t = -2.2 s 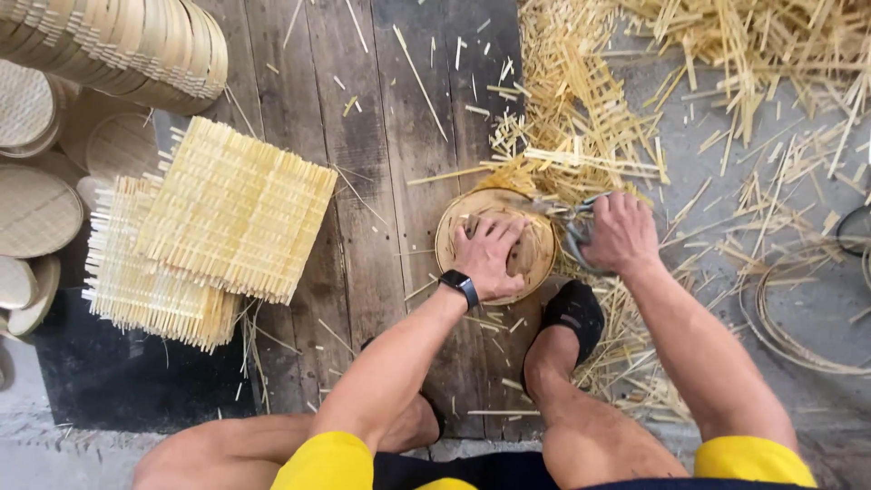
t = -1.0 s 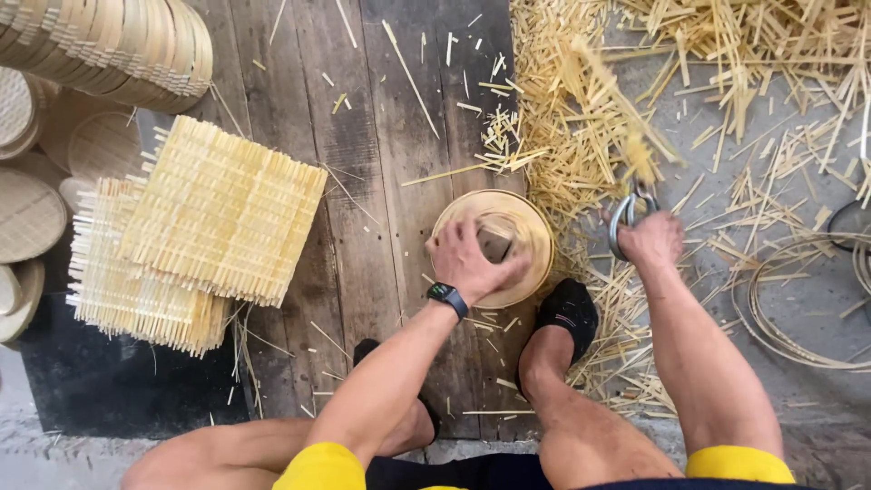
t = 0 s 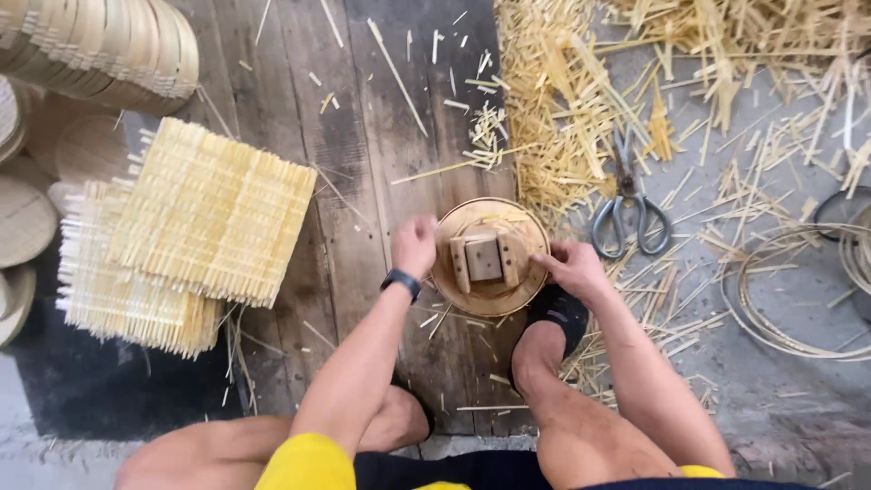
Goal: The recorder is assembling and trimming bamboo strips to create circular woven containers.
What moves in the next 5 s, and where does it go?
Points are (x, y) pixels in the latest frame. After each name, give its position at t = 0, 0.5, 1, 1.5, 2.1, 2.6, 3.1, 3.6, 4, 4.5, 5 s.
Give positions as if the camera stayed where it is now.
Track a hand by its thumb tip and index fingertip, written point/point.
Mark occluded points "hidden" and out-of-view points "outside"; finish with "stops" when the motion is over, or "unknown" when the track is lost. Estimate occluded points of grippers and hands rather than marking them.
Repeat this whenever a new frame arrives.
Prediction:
round wooden mold with handle: (487, 257) (487, 247) (485, 222) (498, 226) (549, 246) (539, 268) (464, 246) (448, 236) stops
round woven bamboo tray: (489, 257) (486, 252) (485, 225) (484, 204) (439, 238) (271, 31) hidden hidden hidden hidden hidden
woven bamboo mat: (215, 211) (215, 211) (215, 211) (215, 211) (215, 211) (215, 211) (215, 211) (215, 211) (204, 213) (206, 209) (155, 119)
left hand: (435, 220)/(429, 220) (436, 237)/(437, 237) (453, 257)/(459, 254) (466, 213)/(462, 192) (366, 241)/(393, 239) (371, 160)/(381, 170) (411, 233)/(404, 222) (293, 260)/(225, 221) (282, 270)/(229, 226) (279, 273)/(224, 228) (188, 210)/(196, 186)
right hand: (535, 257)/(541, 255) (545, 245)/(540, 243) (532, 254)/(528, 251) (475, 260)/(529, 214) (572, 273)/(589, 220) (574, 297)/(590, 245) (519, 252)/(520, 258) (508, 260)/(501, 265) (511, 255)/(503, 260) (515, 258)/(506, 264) (522, 242)/(514, 245)

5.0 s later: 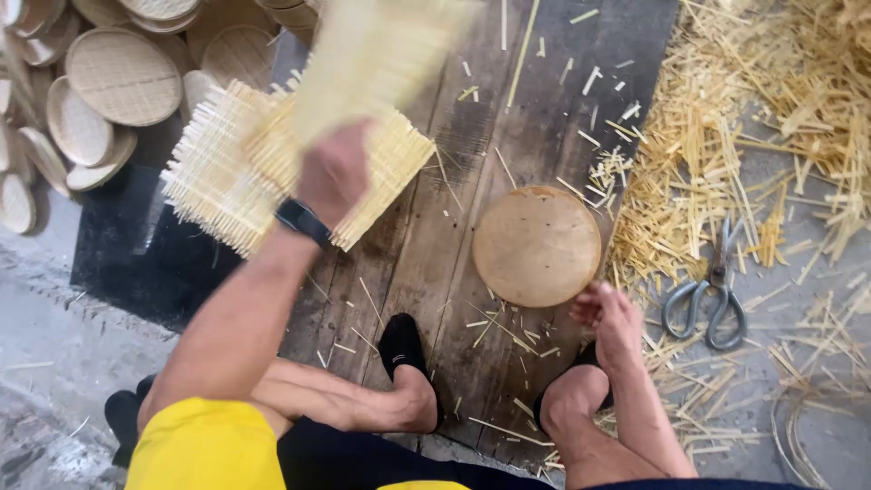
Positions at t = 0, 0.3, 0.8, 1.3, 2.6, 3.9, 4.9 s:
woven bamboo mat: (381, 54) (550, 244) (556, 243) (554, 237) (568, 241) stops
thin bamboo hoop: hidden hidden hidden hidden (656, 390) (581, 222) (559, 239)
left hand: (358, 137)/(372, 121) (471, 301)/(497, 294) (489, 240)/(486, 229) (490, 236)/(478, 217) (612, 265)/(640, 268) (493, 165)/(505, 185) (502, 228)/(497, 218)
right hand: (599, 287)/(588, 287) (625, 273)/(613, 269) (607, 281)/(612, 272) (797, 425)/outside (642, 311)/(672, 292) (711, 229)/(673, 222) (625, 257)/(636, 252)

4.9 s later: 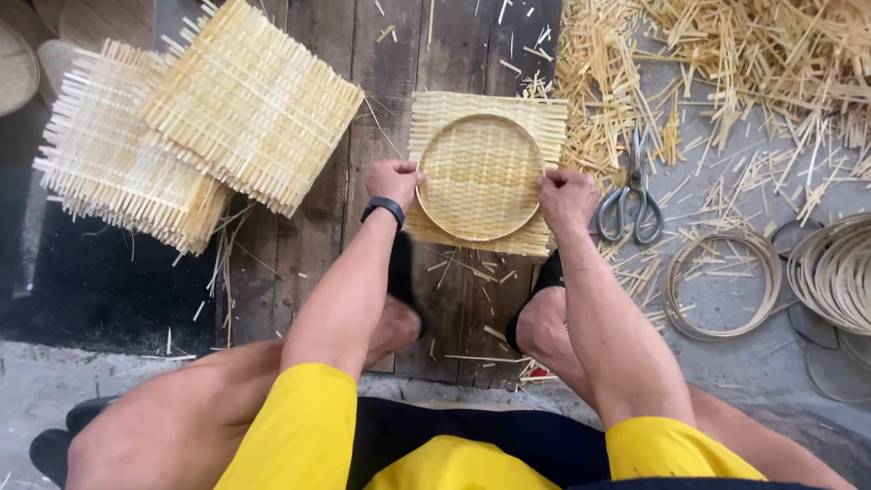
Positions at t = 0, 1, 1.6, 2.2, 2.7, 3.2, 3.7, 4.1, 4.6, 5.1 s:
metal scissors: (633, 191) (633, 191) (633, 191) (633, 191) (633, 191) (633, 191) (614, 209) (606, 220) (560, 215) (572, 248)
round wooden mold with handle: hidden hidden hidden hidden hidden hidden (486, 189) (475, 188) (474, 183) (470, 180)
woven bamboo mat: (485, 173) (485, 173) (488, 170) (470, 193) (467, 200) (478, 190) (484, 190) (473, 190) (470, 181) (467, 181)
thin bamboo hoop: (479, 177) (481, 189) (478, 175) (470, 190) (466, 197) (478, 193) (486, 189) (475, 188) (474, 183) (470, 180)
left hand: (421, 177)/(414, 169) (428, 161)/(419, 152) (460, 120)/(470, 119) (466, 123)/(459, 136) (410, 158)/(407, 164) (483, 156)/(464, 117) (462, 224)/(474, 220) (470, 230)/(499, 166) (492, 210)/(483, 145) (504, 192)/(441, 144)
right hand: (541, 180)/(549, 175) (529, 185)/(538, 170) (454, 223)/(449, 184) (492, 117)/(488, 124) (410, 137)/(446, 151) (689, 182)/(709, 173) (597, 240)/(625, 230) (596, 240)/(598, 234) (537, 207)/(542, 212) (560, 261)/(590, 250)

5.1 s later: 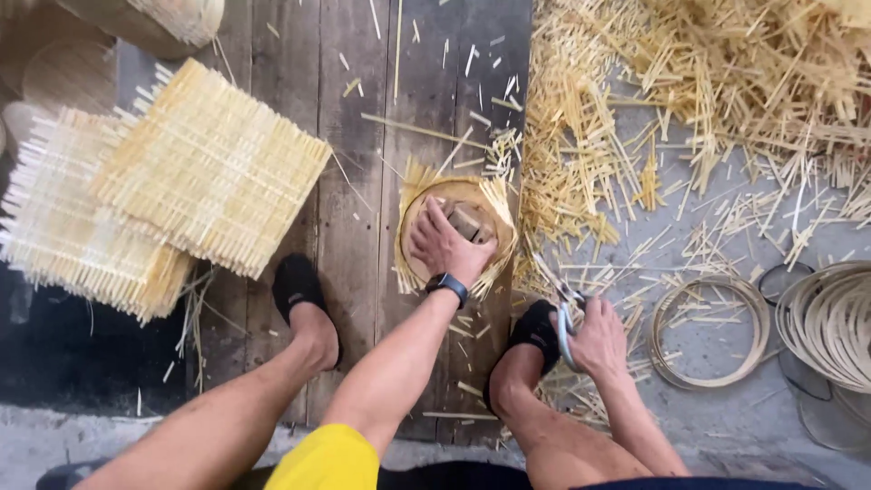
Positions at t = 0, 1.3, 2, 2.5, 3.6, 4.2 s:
metal scissors: (565, 302) (543, 247) (540, 246) (548, 248) (538, 258) (538, 244)
round wooden mold with handle: (459, 233) (465, 253) (456, 253) (460, 252) (464, 265) (453, 256)
woven bamboo mat: (457, 231) (462, 250) (456, 253) (460, 252) (464, 265) (453, 256)
thin bamboo hoop: (459, 233) (465, 253) (456, 253) (460, 252) (464, 265) (453, 256)
left hand: (494, 244)/(429, 199) (480, 281)/(472, 214) (460, 311)/(489, 228) (455, 280)/(492, 229) (481, 301)/(492, 250) (483, 307)/(494, 252)
right hand: (553, 314)/(587, 302) (550, 265)/(584, 251) (567, 257)/(576, 256) (548, 259)/(580, 248) (549, 264)/(568, 246) (564, 263)/(577, 253)

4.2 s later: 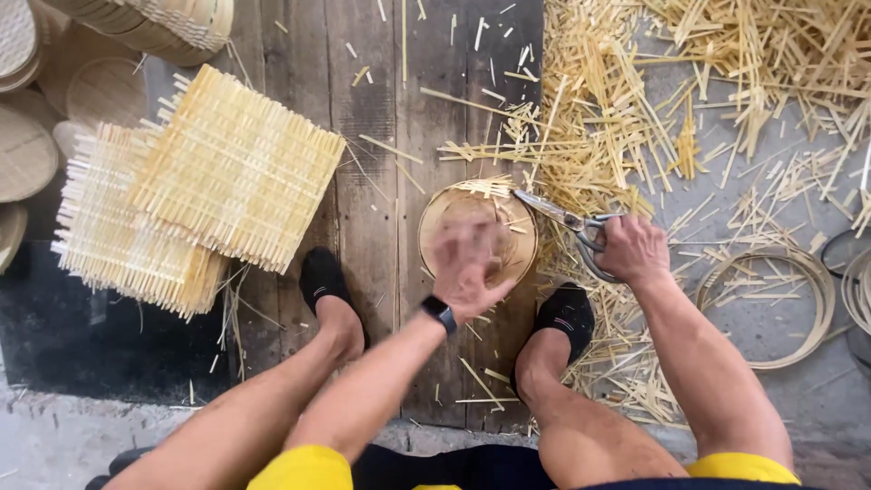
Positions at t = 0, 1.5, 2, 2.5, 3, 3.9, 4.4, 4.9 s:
metal scissors: (572, 223) (623, 221) (643, 219) stops
round wooden mold with handle: (478, 242) (488, 251) (496, 271) (496, 270) (489, 268) (489, 250) (511, 256) (520, 251)
woven bamboo mat: (478, 242) (488, 251) (497, 272) (497, 270) (489, 268) (491, 250) (491, 252) (487, 242)
thin bamboo hoop: (478, 242) (488, 251) (497, 272) (497, 270) (489, 268) (491, 250) (491, 252) (487, 242)
left hand: (511, 292)/(519, 237) (474, 285)/(516, 247) (509, 207)/(506, 210) (510, 215)/(500, 217) (446, 244)/(437, 239) (475, 300)/(475, 289) (482, 260)/(474, 217) (448, 237)/(457, 228)
right hand: (600, 243)/(616, 230) (616, 236)/(644, 238) (548, 264)/(553, 261) (546, 260)/(555, 259) (540, 269)/(544, 266) (530, 284)/(529, 266) (502, 285)/(545, 223) (518, 266)/(549, 236)

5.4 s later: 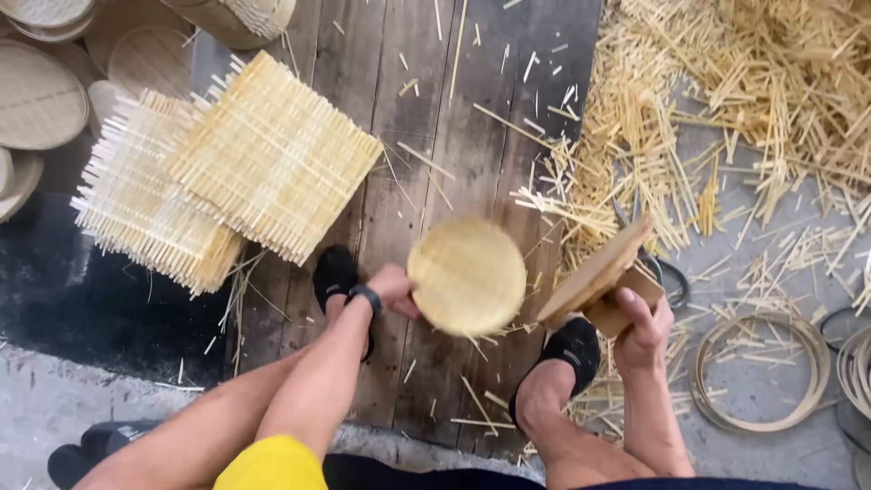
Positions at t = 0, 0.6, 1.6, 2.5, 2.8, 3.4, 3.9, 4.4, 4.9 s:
round wooden mold with handle: (606, 276) (512, 265) (477, 241) hidden hidden hidden hidden hidden hidden
woven bamboo mat: (275, 157) (275, 157) (370, 109) (493, 229) (498, 232) (526, 250) stops
thin bamboo hoop: hidden hidden hidden hidden (782, 367) (859, 374) (654, 383) (614, 396) (588, 206)
left hand: (418, 285)/(418, 288) (477, 254)/(471, 255) (383, 198)/(387, 173) (429, 237)/(424, 235) (434, 235)/(420, 215) (445, 194)/(429, 170) (601, 266)/(609, 292) (553, 216)/(552, 287) (459, 172)/(487, 184)
right hand: (629, 294)/(625, 270) (579, 267)/(546, 255) (564, 258)/(547, 254) (651, 283)/(667, 280) (720, 387)/(736, 387) (759, 358)/(775, 371) (650, 316)/(681, 280) (581, 299)/(563, 286) (735, 236)/(679, 234)

